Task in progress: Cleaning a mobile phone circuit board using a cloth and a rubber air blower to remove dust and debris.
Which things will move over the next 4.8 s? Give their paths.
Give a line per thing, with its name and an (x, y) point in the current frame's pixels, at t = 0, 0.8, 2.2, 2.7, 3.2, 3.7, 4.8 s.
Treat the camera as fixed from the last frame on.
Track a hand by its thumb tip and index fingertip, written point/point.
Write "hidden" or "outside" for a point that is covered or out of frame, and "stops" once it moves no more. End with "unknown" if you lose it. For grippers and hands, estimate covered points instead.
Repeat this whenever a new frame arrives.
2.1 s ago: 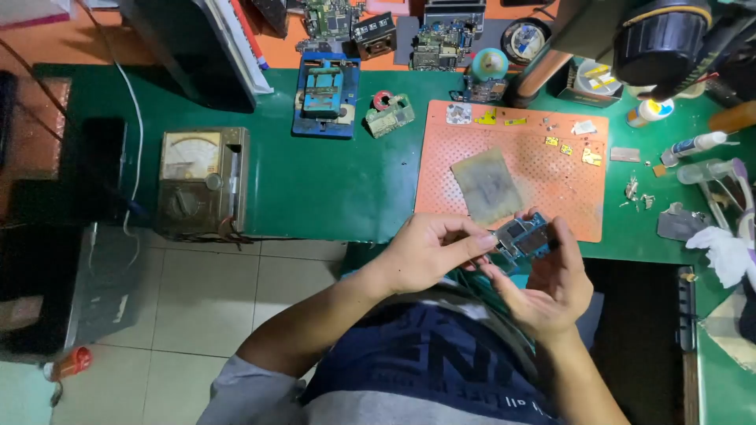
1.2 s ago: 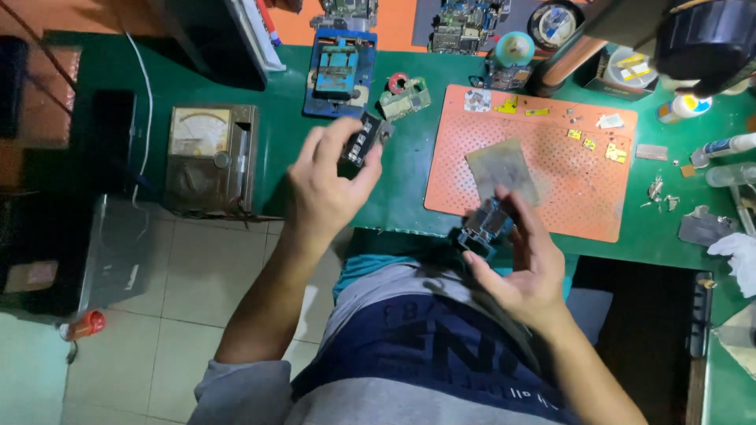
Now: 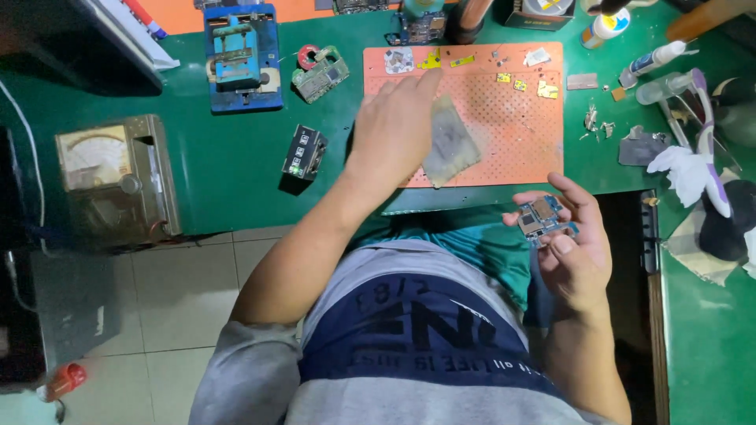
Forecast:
blue phone circuit board: (545, 218) (556, 214) (533, 208) (435, 171) (413, 150) (396, 160) (390, 153)
small black device with green LED: (305, 153) (305, 153) (305, 153) (299, 159) (371, 148) (357, 140) (370, 145)
stained gray square cloth: (446, 142) (420, 173) (444, 133) stops
left hand: (408, 112)/(436, 75) (386, 164)/(398, 152) (424, 164)/(424, 174) (319, 189)/(323, 122) (393, 177)/(406, 106) (379, 168)/(366, 83) (383, 184)/(372, 99)
right hand: (558, 239)/(552, 180) (570, 234)/(564, 178) (528, 237)/(553, 185) (430, 196)/(429, 152) (406, 159)/(403, 140) (388, 184)/(399, 147) (390, 171)/(395, 130)

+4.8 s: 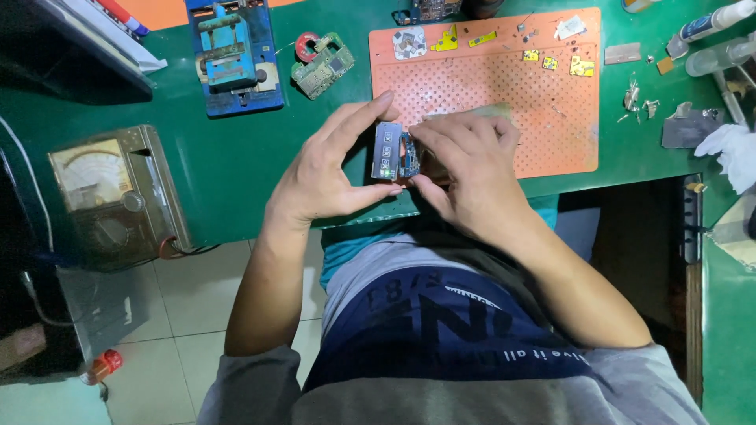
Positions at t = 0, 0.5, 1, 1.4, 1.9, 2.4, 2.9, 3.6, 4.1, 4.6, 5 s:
blue phone circuit board: (409, 156) (418, 157) (417, 157) (418, 157) (414, 160) (413, 160) (420, 160) (432, 159) (429, 161) (412, 161) (413, 163)
left hand: (402, 190)/(387, 101) (401, 186)/(378, 96) (409, 194)/(388, 103) (408, 199)/(386, 93) (409, 193)/(386, 99) (409, 195)/(385, 94) (408, 196)/(386, 95) (416, 204)/(381, 97) (414, 208)/(386, 108) (416, 198)/(383, 111) (413, 195)/(379, 108)
right hand: (409, 176)/(413, 131) (416, 182)/(427, 125) (418, 186)/(425, 124) (436, 191)/(454, 129) (416, 185)/(416, 128) (414, 186)/(416, 126) (422, 187)/(426, 126) (430, 188)/(441, 126) (429, 189)/(437, 131) (415, 188)/(414, 132) (415, 188)/(416, 132)

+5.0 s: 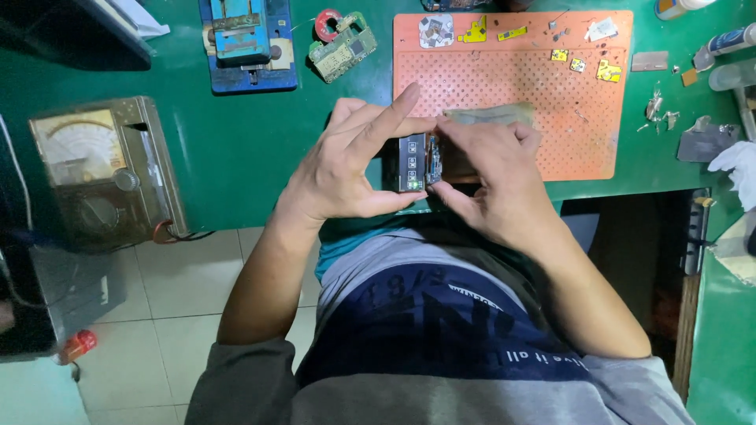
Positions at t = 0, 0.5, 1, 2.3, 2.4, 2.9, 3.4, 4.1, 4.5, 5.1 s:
blue phone circuit board: (433, 159) (433, 162) (434, 161) (433, 163) (433, 163) (435, 163) (435, 163) (452, 163) (447, 159) (448, 159)
left hand: (430, 193)/(412, 99) (429, 198)/(415, 92) (429, 198)/(421, 100) (428, 203)/(426, 106) (429, 204)/(427, 105) (429, 208)/(427, 109) (437, 201)/(446, 123) (435, 196)/(444, 122) (435, 196)/(443, 118) (431, 193)/(431, 95)
right hand: (433, 185)/(441, 128) (430, 187)/(437, 133) (431, 184)/(439, 131) (431, 183)/(439, 140) (432, 185)/(437, 140) (433, 183)/(441, 138) (431, 182)/(440, 136) (462, 175)/(450, 140) (462, 177)/(451, 127) (444, 176)/(449, 129)

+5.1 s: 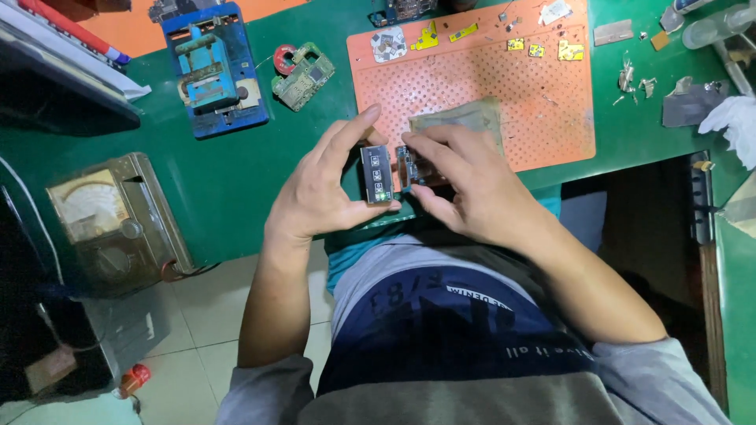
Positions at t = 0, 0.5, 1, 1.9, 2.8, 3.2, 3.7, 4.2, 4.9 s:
blue phone circuit board: (409, 168) (411, 167) (413, 164) (411, 165) (431, 175) (428, 176) (435, 170) (426, 161) (415, 168)
small black device with green LED: (377, 175) (378, 173) (382, 173) (381, 167) (399, 186) (391, 191) (396, 179) (391, 167) (384, 170)
green rubber air blower: hidden hidden hidden hidden outside outside hidden hidden (479, 157)
left hand: (402, 202)/(377, 111) (406, 208)/(376, 109) (395, 224)/(374, 151) (409, 205)/(383, 117) (425, 216)/(404, 159) (418, 210)/(402, 159) (425, 192)/(408, 129) (427, 182)/(412, 106) (419, 189)/(367, 69)
right hand: (409, 184)/(404, 139) (403, 190)/(403, 141) (430, 197)/(433, 160) (423, 183)/(417, 135) (575, 227)/(575, 215) outside outside (747, 202)/(708, 141) (473, 97)/(463, 135)

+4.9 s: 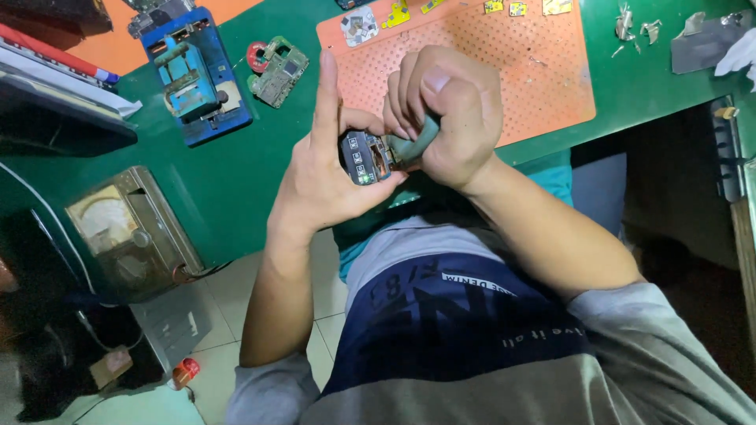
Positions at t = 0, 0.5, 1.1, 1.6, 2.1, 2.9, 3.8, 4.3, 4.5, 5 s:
green rubber air blower: (416, 139) (411, 112) (407, 112) (405, 106) (420, 144) (407, 105) (414, 102) (412, 121) (407, 96) (431, 101)
left hand: (402, 174)/(324, 57) (404, 172)/(322, 57) (408, 172)/(319, 66) (408, 175)/(313, 76) stops
right hand: (422, 74)/(423, 115) (412, 56)/(400, 91) (402, 60)/(384, 95) (408, 57)/(389, 67) (421, 101)/(420, 127) (412, 49)/(391, 73) (430, 49)/(404, 78) (417, 70)/(424, 100) (403, 41)/(386, 72) (440, 47)/(443, 81)

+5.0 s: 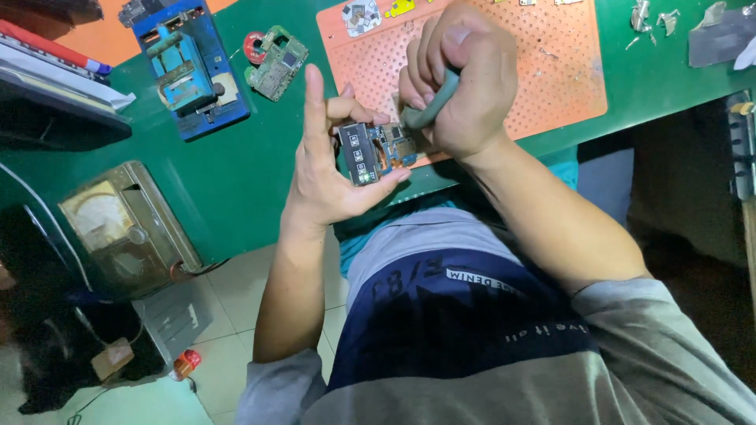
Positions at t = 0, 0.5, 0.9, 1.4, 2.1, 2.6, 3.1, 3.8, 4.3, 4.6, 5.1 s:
green rubber air blower: (435, 99) (439, 88) (428, 80) (370, 110) (365, 116) (398, 105) (374, 120) (395, 151) (395, 128) (423, 123) (433, 118)
right hand: (443, 40)/(446, 76) (467, 29)/(443, 61) (453, 16)/(417, 50) (357, 58)/(336, 80) (348, 69)/(331, 95) (383, 42)/(374, 80) (362, 76)/(341, 97) (389, 99)/(397, 131) (390, 84)/(369, 110) (426, 71)/(425, 103) (447, 65)/(435, 96)

